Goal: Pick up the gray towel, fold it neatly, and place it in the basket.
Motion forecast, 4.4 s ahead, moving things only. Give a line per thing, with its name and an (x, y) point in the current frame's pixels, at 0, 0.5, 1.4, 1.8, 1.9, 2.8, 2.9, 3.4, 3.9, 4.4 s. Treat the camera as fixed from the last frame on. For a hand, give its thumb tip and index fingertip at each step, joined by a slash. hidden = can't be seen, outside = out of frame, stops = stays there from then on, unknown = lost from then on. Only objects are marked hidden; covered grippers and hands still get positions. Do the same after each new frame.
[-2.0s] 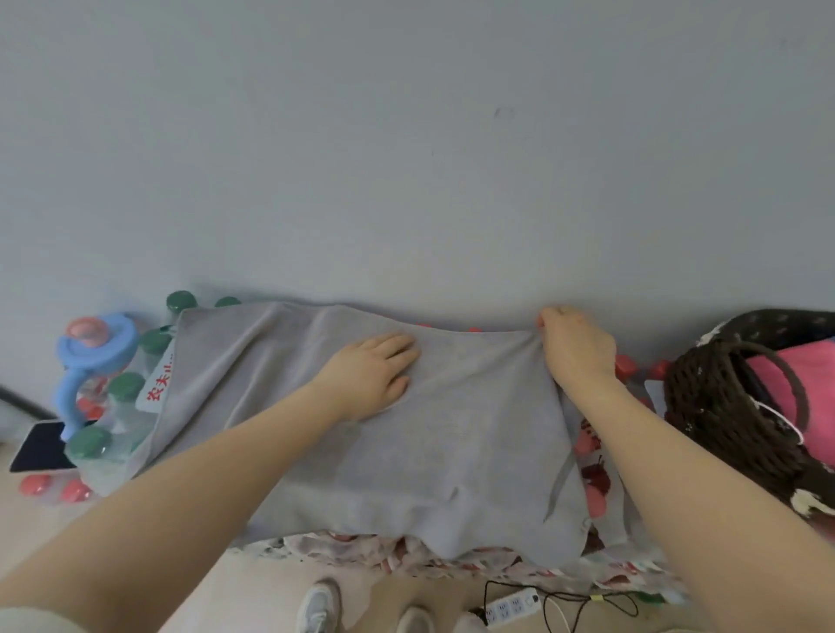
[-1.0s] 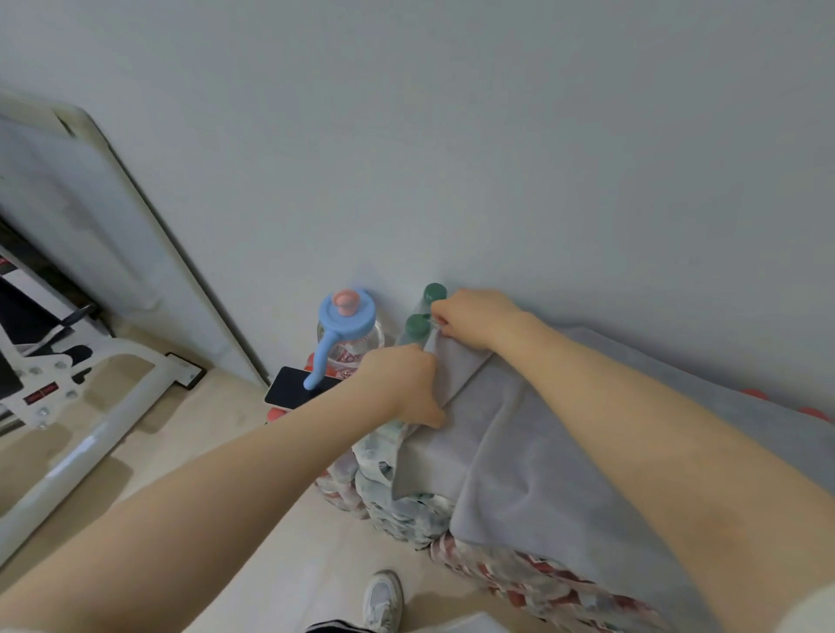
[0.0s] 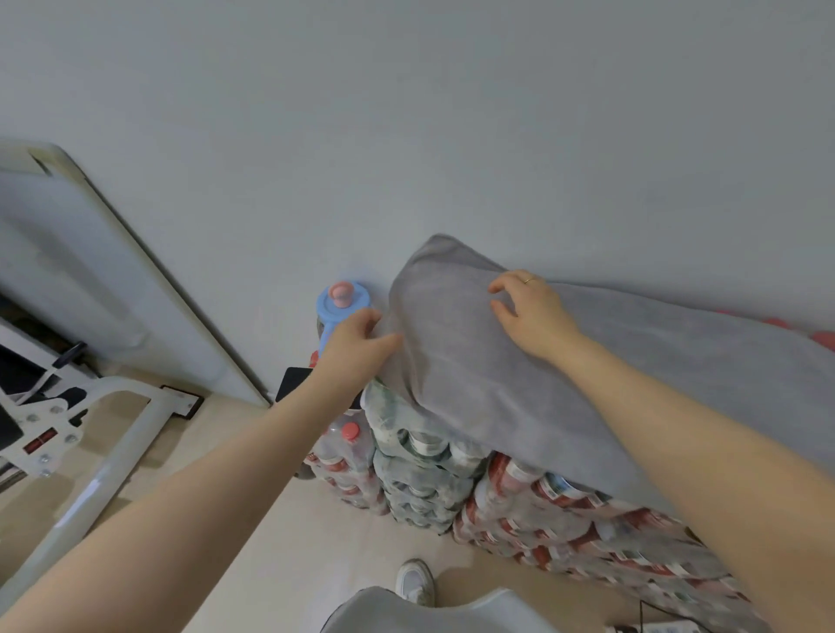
gray towel: (574, 398) (738, 423) (745, 438) (777, 432) (782, 432) (794, 421) (795, 423) (811, 403) outside outside
left hand: (410, 336)/(409, 332) (730, 433)/(738, 436) (817, 503)/(832, 507) outside outside outside outside outside outside outside
right hand: (500, 303)/(498, 290) (829, 409)/(808, 393) outside outside outside outside outside outside outside outside

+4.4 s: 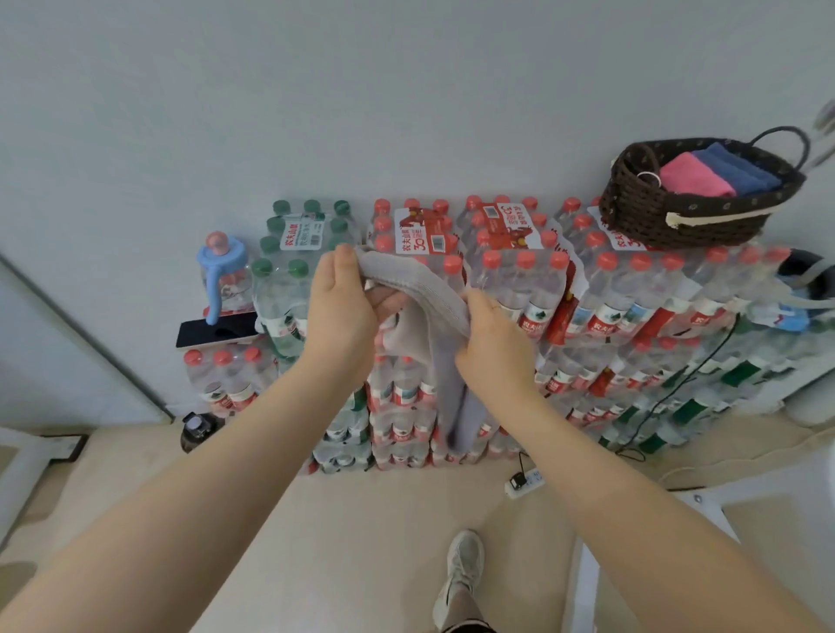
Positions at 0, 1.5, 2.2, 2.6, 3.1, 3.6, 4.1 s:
gray towel: (437, 333) (401, 376) (459, 263) (467, 240) stops
left hand: (335, 247)/(365, 253) (260, 290)/(285, 286) (371, 208)/(377, 200) (386, 175)/(393, 180) (389, 211)/(387, 206) (399, 286)/(400, 292) (411, 284)/(409, 299)
right hand: (477, 334)/(464, 319) (502, 347)/(491, 355) (545, 179)/(539, 190) (526, 168)/(529, 181) (514, 209)/(507, 209) (558, 290)/(557, 281) (534, 294)/(542, 274)

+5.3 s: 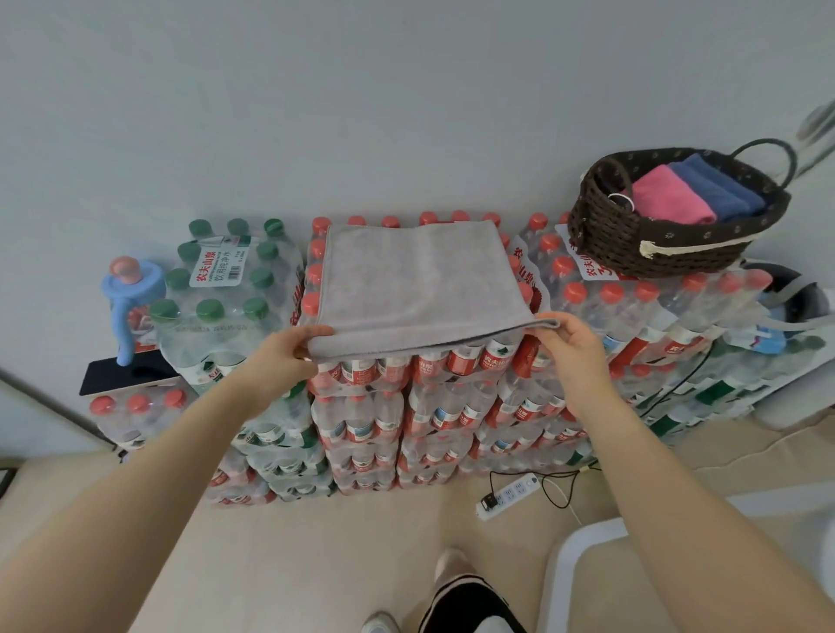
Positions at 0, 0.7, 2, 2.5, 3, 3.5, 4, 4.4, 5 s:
gray towel: (420, 287) (421, 265) (415, 261) (419, 260) (462, 258) (454, 254) (424, 266) (423, 261) (460, 251)
left hand: (316, 372)/(338, 339) (347, 237)/(354, 241) (414, 242)/(391, 221) (413, 244)/(390, 212) (485, 259)/(474, 216) (464, 246)/(449, 201) (404, 228)/(385, 218) (410, 227)/(403, 237) (470, 202)/(466, 201)
right hand: (536, 331)/(531, 319) (500, 215)/(502, 220) (431, 242)/(439, 216) (486, 244)/(510, 242) (513, 226)/(520, 233) (466, 212)/(469, 215) (428, 231)/(443, 213) (427, 227)/(436, 206) (465, 217)/(446, 217)

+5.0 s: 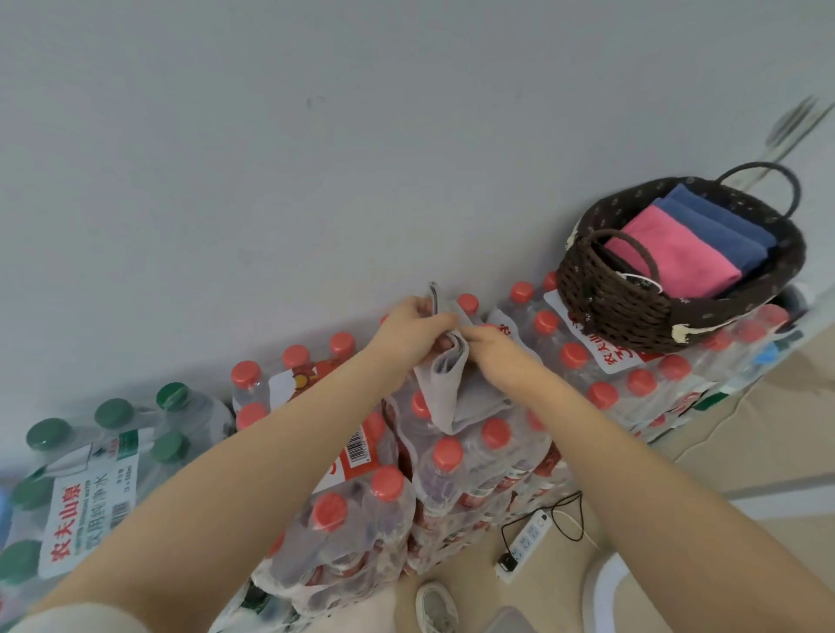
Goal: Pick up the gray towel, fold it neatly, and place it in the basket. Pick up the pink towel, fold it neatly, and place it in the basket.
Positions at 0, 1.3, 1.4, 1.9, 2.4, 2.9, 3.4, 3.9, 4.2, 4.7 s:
gray towel: (447, 372) (451, 383) (445, 379) (523, 303) (705, 200) (659, 257) (654, 231) (666, 241) (701, 276) hidden
left hand: (452, 317)/(447, 319) (421, 409)/(441, 332) (412, 390)/(444, 331) (486, 259)/(490, 257) (663, 140)/(651, 153) (615, 261)/(614, 227) (644, 273)/(637, 284) (669, 237)/(625, 254) (545, 271)/(518, 265) outside
right hand: (448, 335)/(421, 338) (465, 391)/(470, 352) (449, 442)/(474, 357) (567, 316)/(577, 299) (705, 229)/(735, 190) (661, 296)/(693, 277) (630, 291)/(594, 262) (644, 258)/(618, 247) (608, 199)/(584, 209) outside

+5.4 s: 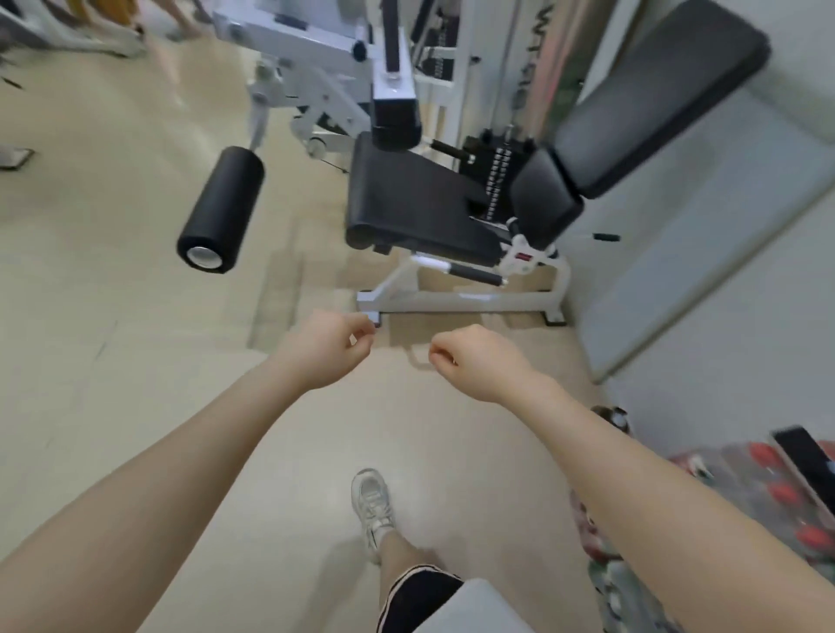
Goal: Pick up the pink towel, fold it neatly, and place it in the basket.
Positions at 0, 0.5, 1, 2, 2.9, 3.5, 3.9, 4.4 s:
pink towel: hidden outside outside outside outside outside (163, 6) (97, 79)
left hand: (367, 329)/(373, 328) (194, 179)/(205, 184) (59, 115)/(73, 123) (193, 6)/(197, 16) outside outside outside (94, 28)/(79, 21)
right hand: (438, 348)/(442, 365) (262, 195)/(267, 209) (126, 134)/(130, 146) (218, 8)/(219, 20) outside outside outside (82, 35)/(76, 28)

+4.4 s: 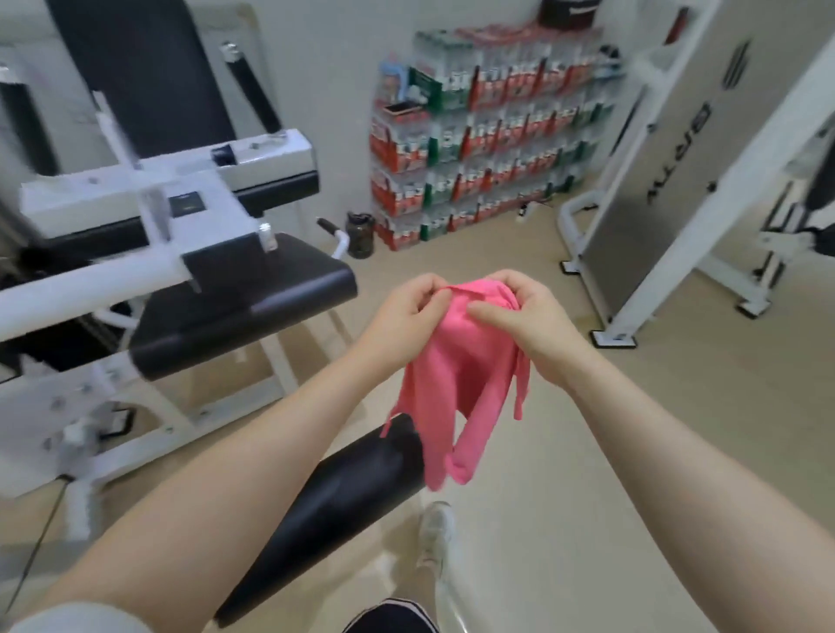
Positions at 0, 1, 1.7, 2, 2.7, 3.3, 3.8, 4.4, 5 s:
pink towel: (463, 365) (559, 155) (552, 93) (541, 56) (501, 38) (483, 56) (487, 55) (492, 45) (492, 37)
left hand: (448, 291)/(456, 303) (548, 120)/(552, 123) (537, 47)/(539, 53) (529, 29)/(526, 36) (475, 2)/(472, 5) (461, 17)/(454, 13) (498, 33)/(485, 29) (491, 19)/(479, 29) (467, 31)/(458, 43)
right hand: (465, 307)/(470, 300) (585, 101)/(574, 109) (586, 40)/(578, 43) (576, 20)/(567, 23) (522, 5)/(518, 7) (497, 14)/(493, 14) (503, 26)/(498, 31) (504, 10)/(499, 14) (461, 32)/(457, 36)

